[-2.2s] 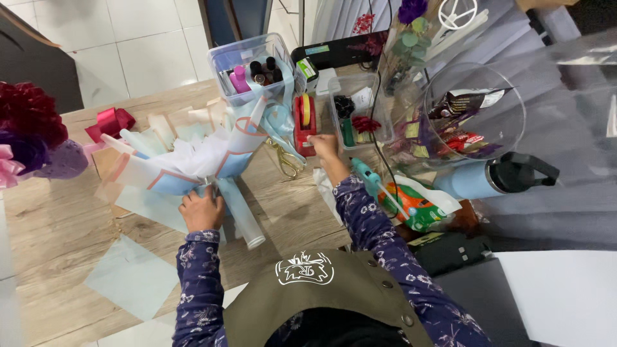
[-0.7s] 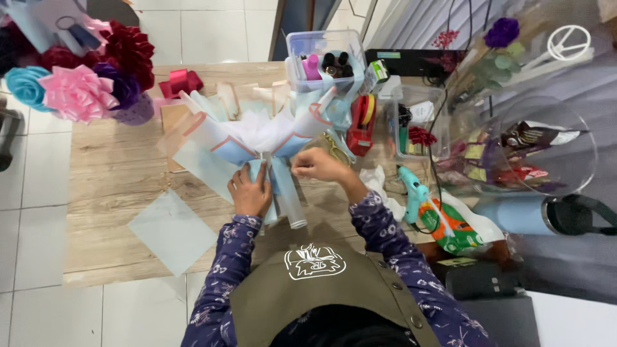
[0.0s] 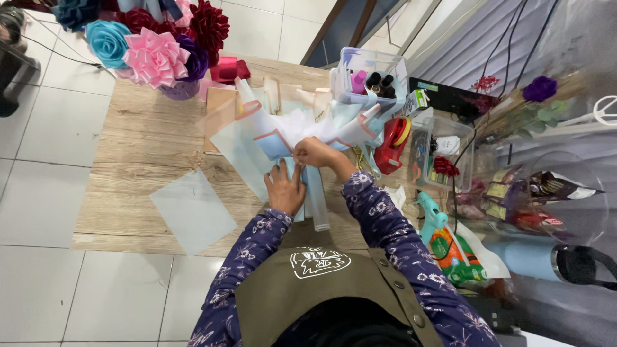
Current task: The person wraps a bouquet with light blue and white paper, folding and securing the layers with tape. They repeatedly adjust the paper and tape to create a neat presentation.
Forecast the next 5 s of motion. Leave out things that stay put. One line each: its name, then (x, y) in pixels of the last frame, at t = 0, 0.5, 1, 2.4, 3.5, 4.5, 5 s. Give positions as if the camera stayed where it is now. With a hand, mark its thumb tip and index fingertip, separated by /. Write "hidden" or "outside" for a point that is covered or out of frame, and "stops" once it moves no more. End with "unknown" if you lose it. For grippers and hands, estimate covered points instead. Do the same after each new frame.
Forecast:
right hand: (294, 160)/(294, 159) (298, 159)/(296, 162) (297, 158)/(298, 159) (299, 155)/(303, 155) (304, 159)/(313, 166) (389, 157)/(391, 160) (386, 169)/(388, 172)

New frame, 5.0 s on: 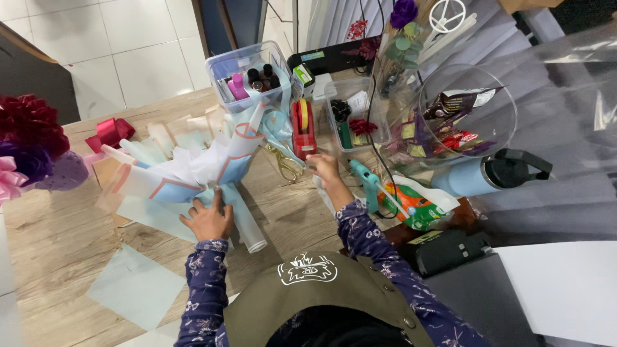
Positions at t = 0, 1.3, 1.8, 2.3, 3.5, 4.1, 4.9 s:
left hand: (227, 206)/(220, 190) (189, 211)/(177, 206) (199, 212)/(176, 200) (186, 206)/(177, 203) (189, 208)/(180, 210) (191, 207)/(189, 209) (190, 204)/(190, 208)
right hand: (305, 156)/(310, 157) (202, 200)/(181, 178) (202, 192)/(178, 173) (203, 196)/(185, 177) (199, 196)/(196, 186) (196, 195)/(195, 183) (197, 194)/(197, 179)

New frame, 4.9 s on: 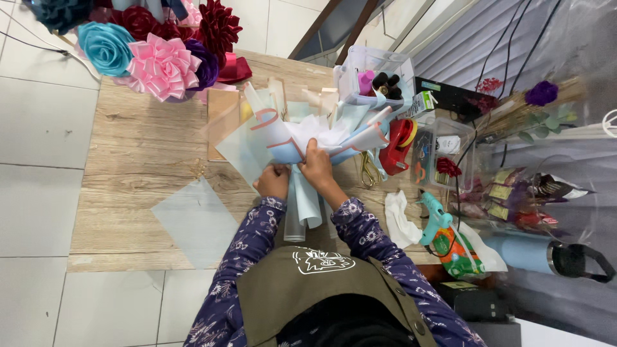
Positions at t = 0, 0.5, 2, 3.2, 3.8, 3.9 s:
light blue paper sheet: (196, 221) (196, 221) (230, 225) (327, 185) (353, 193) (356, 195)
left hand: (288, 168)/(284, 171) (293, 165)/(286, 168) (229, 228)/(171, 214) (328, 187)/(325, 169) (317, 167)/(319, 155) (318, 184)/(320, 169)
right hand: (302, 162)/(310, 150) (303, 162)/(317, 137) (268, 233)/(226, 209) (361, 187)/(362, 173) (366, 191)/(367, 175) (370, 193)/(369, 179)

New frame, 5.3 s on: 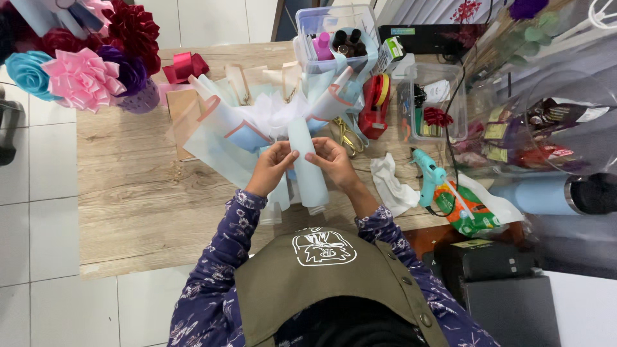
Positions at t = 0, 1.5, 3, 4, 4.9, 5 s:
light blue paper sheet: (307, 164) (303, 164) (305, 175) (301, 172) (292, 162) (293, 162)
left hand: (298, 153)/(298, 145) (299, 149)/(295, 142) (266, 162)/(265, 149) (285, 181)/(277, 158) (290, 145)/(271, 133) (292, 147)/(269, 131)
right hand: (303, 157)/(308, 140) (304, 140)/(301, 136) (300, 148)/(301, 141) (300, 146)/(295, 146) (300, 143)/(301, 133) (302, 144)/(302, 136)

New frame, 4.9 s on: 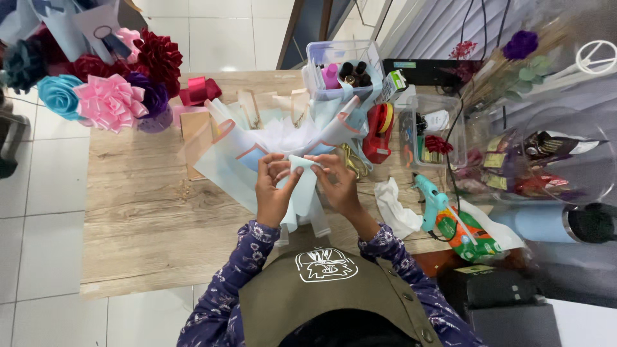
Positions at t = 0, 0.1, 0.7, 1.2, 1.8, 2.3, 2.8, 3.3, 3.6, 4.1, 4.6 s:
light blue paper sheet: (303, 185) (304, 185) (312, 196) (317, 198) (312, 201) (312, 197) (310, 197) (309, 198) (299, 195) (303, 194) (306, 194)
left hand: (301, 169)/(282, 157) (303, 170)/(281, 154) (309, 177)/(297, 160) (312, 183)/(309, 168) (309, 177)/(307, 163) (307, 177)/(301, 166) (297, 169)/(285, 164) (284, 174)/(282, 170) (288, 193)/(281, 170) (291, 193)/(294, 174) (291, 191)/(295, 176)
right hand: (311, 168)/(313, 158) (313, 168)/(314, 160) (322, 174)/(320, 165) (325, 175)/(324, 166) (321, 175)/(319, 170) (316, 169)/(314, 165) (311, 167)/(311, 159) (309, 170)/(310, 163) (307, 168)/(310, 165) (305, 167)/(300, 169) (303, 178)/(301, 167)

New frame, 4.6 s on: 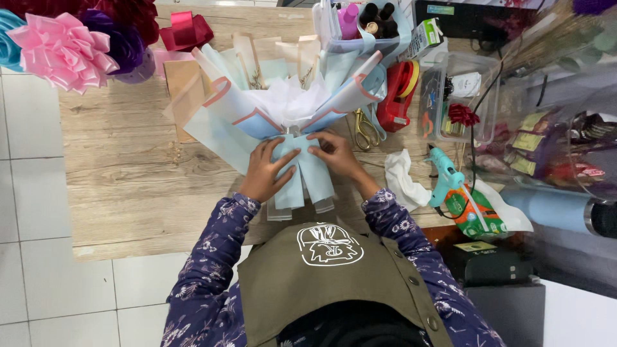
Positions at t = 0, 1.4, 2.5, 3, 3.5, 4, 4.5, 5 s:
left hand: (294, 166)/(299, 149) (304, 144)/(301, 137) (297, 177)/(289, 146) (296, 177)/(298, 145) (295, 179)/(296, 143) (298, 156)/(293, 142) (302, 143)/(291, 130) (300, 141)/(299, 133)
right hand: (308, 152)/(307, 138) (313, 146)/(312, 142) (311, 145)/(311, 136) (309, 154)/(308, 137) (310, 154)/(308, 137) (312, 144)/(309, 135) (313, 148)/(316, 129) (310, 134)/(308, 134)

